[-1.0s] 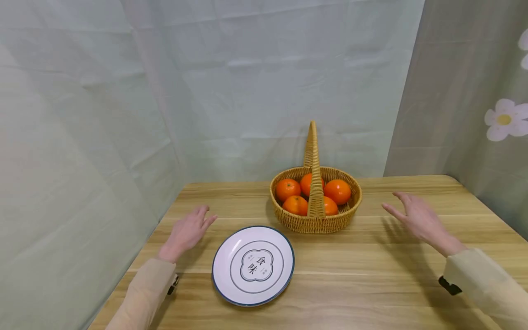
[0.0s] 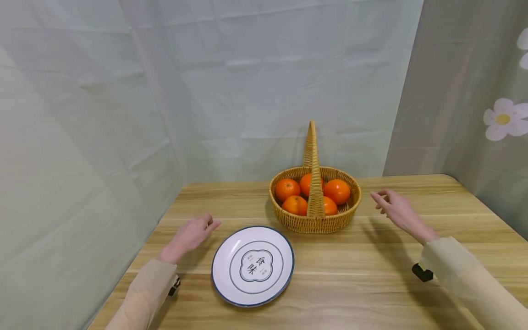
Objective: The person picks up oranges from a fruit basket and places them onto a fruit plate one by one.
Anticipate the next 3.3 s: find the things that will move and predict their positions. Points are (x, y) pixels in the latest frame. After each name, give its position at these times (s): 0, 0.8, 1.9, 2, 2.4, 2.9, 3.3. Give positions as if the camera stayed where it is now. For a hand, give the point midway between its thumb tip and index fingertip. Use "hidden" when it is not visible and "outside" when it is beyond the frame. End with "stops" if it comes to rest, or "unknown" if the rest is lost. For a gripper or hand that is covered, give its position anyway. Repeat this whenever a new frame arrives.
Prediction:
left hand: (205, 227) (213, 233) (219, 239) stops
right hand: (366, 194) (354, 192) (348, 188) stops

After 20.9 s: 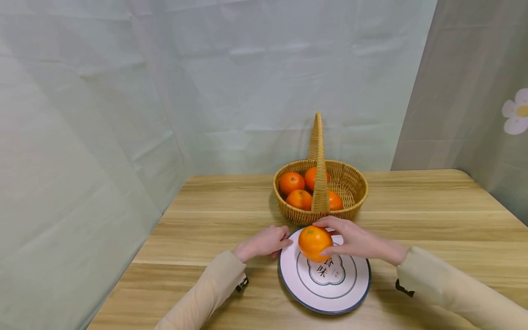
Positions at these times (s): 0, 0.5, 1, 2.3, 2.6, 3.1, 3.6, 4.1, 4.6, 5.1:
right hand: (309, 241) (307, 240) (307, 243) (305, 241) (304, 243) (302, 245) (302, 249) (301, 249) (303, 244) (315, 234)

